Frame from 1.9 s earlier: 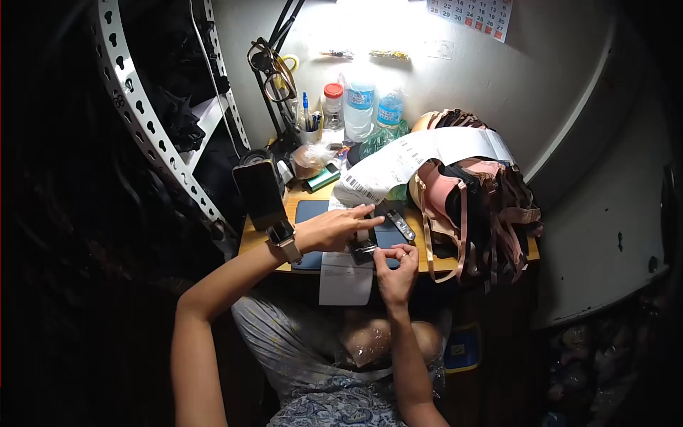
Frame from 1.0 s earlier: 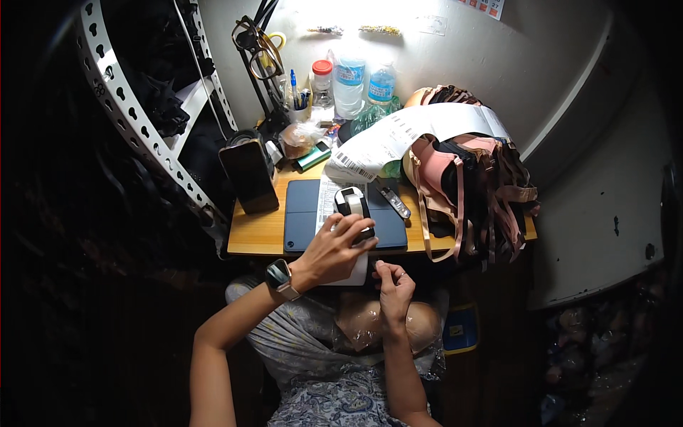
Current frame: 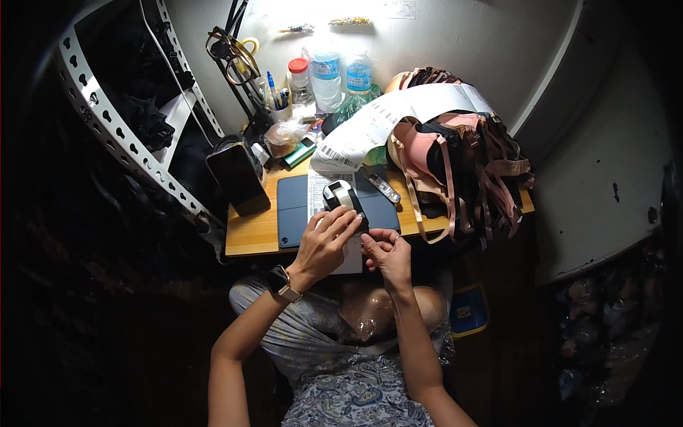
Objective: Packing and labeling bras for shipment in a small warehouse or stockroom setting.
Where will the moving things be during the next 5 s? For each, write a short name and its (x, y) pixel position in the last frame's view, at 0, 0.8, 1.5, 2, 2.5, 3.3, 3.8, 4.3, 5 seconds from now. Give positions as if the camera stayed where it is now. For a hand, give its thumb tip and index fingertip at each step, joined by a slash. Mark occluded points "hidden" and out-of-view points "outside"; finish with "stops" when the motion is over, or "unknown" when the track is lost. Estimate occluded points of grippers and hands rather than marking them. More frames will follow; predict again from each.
beige bra in clear plastic bag: (384, 312) (384, 312) (395, 312) (389, 305) (379, 303) (385, 303) (379, 303) (344, 317) (344, 317)
left hand: (342, 237)/(358, 217) (322, 332)/(343, 318) (338, 331)/(328, 330) (400, 326)/(420, 308) (404, 325)/(411, 311) (415, 322)/(419, 297) (411, 323)/(420, 297) (355, 225)/(355, 181) (325, 293)/(309, 278)
right hand: (366, 234)/(368, 237) (450, 301)/(451, 297) (439, 344)/(438, 344) (440, 333)/(448, 330) (401, 242)/(403, 243) (425, 317)/(441, 296) (418, 268)/(432, 264) (353, 204)/(369, 211) (364, 315)/(373, 300)

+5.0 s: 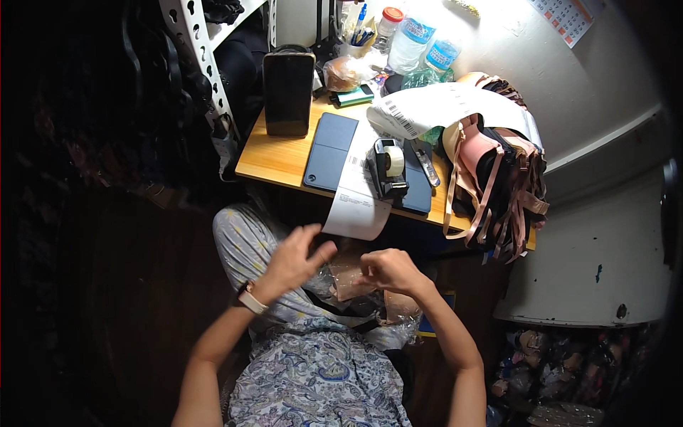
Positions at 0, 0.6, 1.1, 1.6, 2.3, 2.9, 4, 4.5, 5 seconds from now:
beige bra in clear plastic bag: (363, 288) (385, 285) (379, 305) (372, 297) (372, 297) hidden hidden (374, 312) (427, 348)
black plastic mailer bag: hidden hidden hidden hidden hidden (462, 192) (339, 304) (331, 277) (344, 291)
beige padded bra: hidden hidden (458, 140) (483, 137) (496, 143) (484, 131) (466, 145) stops
bunch of pink and black bras: (493, 171) (493, 171) (493, 171) (523, 177) (532, 182) (524, 173) (502, 177) stops
left hand: (333, 248)/(316, 227) (341, 271)/(335, 271) (328, 288)/(320, 285) (460, 179)/(473, 165) (462, 138)/(449, 130) (473, 233)/(465, 234) (290, 280)/(288, 271) (305, 278)/(305, 261) (320, 306)/(324, 284)
right hand: (356, 284)/(370, 272) (402, 267)/(416, 263) (446, 180)/(442, 160) (476, 170)/(501, 150) (484, 163)/(515, 147) (477, 154)/(501, 132) (400, 281)/(401, 275) (379, 292)/(378, 283) (446, 319)/(418, 312)

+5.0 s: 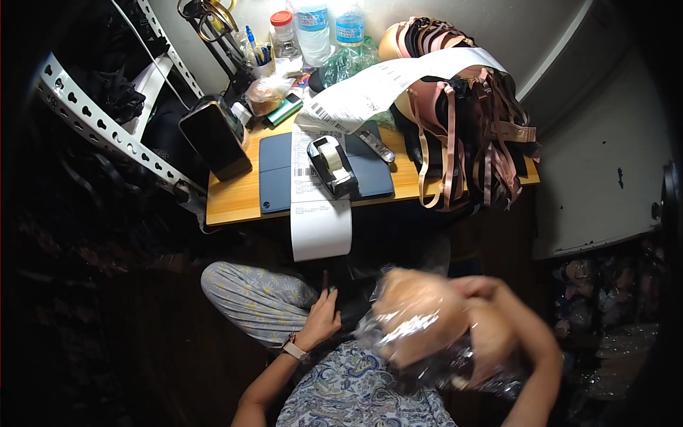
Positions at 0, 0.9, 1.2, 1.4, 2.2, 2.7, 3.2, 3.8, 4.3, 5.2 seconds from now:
beige bra in clear plastic bag: (443, 329) (363, 315) (342, 270) (358, 299) hidden hidden hidden hidden hidden hidden
black plastic mailer bag: (352, 294) (331, 287) (344, 295) (348, 296) (363, 309) (364, 311) (356, 311) (355, 307) (363, 298) (233, 321)
left hand: (335, 315)/(332, 293) (327, 314)/(326, 284) (314, 304)/(314, 271) (310, 314)/(307, 296) (318, 338)/(330, 338) (314, 338)/(327, 341) (303, 342)/(314, 351) (298, 319)/(312, 302) (303, 329)/(307, 326) (213, 328)/(214, 330)
right hand: (456, 293)/(427, 292) (390, 274)/(394, 261) (402, 265)/(403, 265) (409, 292)/(410, 294) (330, 339)/(329, 332) (324, 353)/(328, 347) (454, 300)/(441, 288) (426, 332)/(408, 324) (408, 306)/(406, 308) (442, 277)/(444, 276)

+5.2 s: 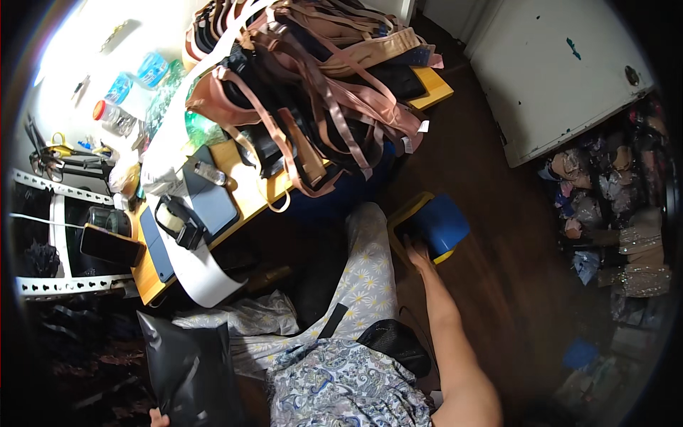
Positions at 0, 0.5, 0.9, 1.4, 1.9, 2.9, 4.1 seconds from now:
black plastic mailer bag: (192, 374) (303, 333) (320, 311) (315, 305) (288, 314) (171, 388) (171, 388)
black tape dispenser: (179, 222) (179, 222) (179, 222) (179, 222) (179, 222) (189, 201) (190, 192)
blue swing lid of small bin: (440, 223) (438, 223) (447, 224) (456, 226) (410, 247) stops
left hand: (183, 383)/(187, 384) (255, 310)/(249, 318) (274, 291)/(270, 288) (269, 279)/(264, 281) (287, 259)/(280, 257) (203, 293)/(185, 299) (213, 240)/(196, 226)
right hand: (406, 235)/(411, 232) (411, 250)/(410, 241) (419, 251)/(418, 245) (414, 243)/(415, 240) (280, 326)/(265, 308) (198, 218)/(196, 171) (204, 207)/(179, 174)

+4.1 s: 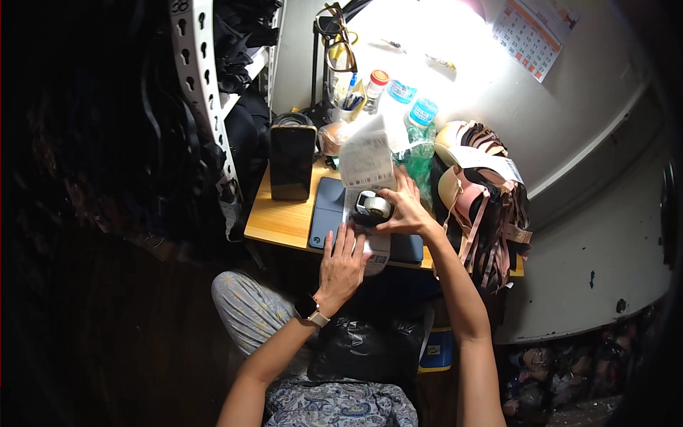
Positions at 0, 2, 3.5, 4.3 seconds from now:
printed barcode shipping label: (374, 256) (356, 344) stops
white packing slip: (362, 268) (362, 268) (332, 310) (361, 329)
left hand: (369, 255)/(361, 233) (342, 371)/(348, 376) (330, 283)/(329, 276) (332, 301)/(329, 305)
right hand: (377, 228)/(377, 189) (339, 348)/(351, 320) (359, 327)/(363, 314) (364, 342)/(367, 340)

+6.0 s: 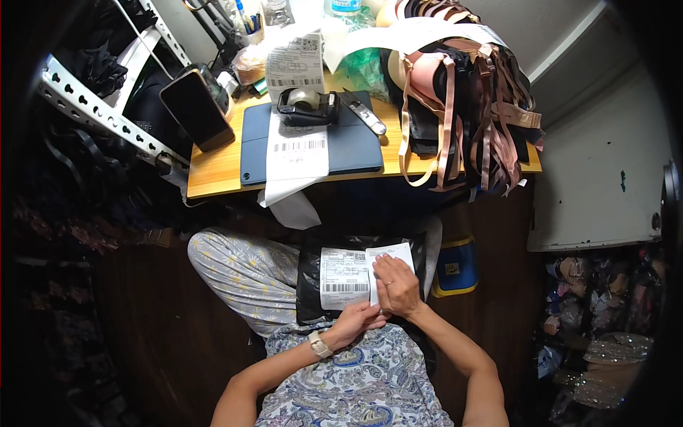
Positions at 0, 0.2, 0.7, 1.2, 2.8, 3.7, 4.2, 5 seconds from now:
long strip of shipping labels: (296, 62) (296, 62) (296, 62) (296, 62) (296, 62) (294, 45) (305, 57) (268, 48)
beige padded bra: (396, 69) (396, 69) (396, 69) (396, 69) (396, 69) (396, 69) (403, 68) (498, 57)
left hand: (376, 308)/(384, 313) (359, 297)/(362, 287) (363, 307)/(352, 254) (317, 305)/(294, 263) unknown
right hand: (378, 277)/(378, 261) (370, 283)/(376, 259) (375, 312)/(375, 256) (413, 294)/(425, 284) (552, 328)/(550, 310) outside (400, 50)/(408, 52) (593, 68)/(567, 30)

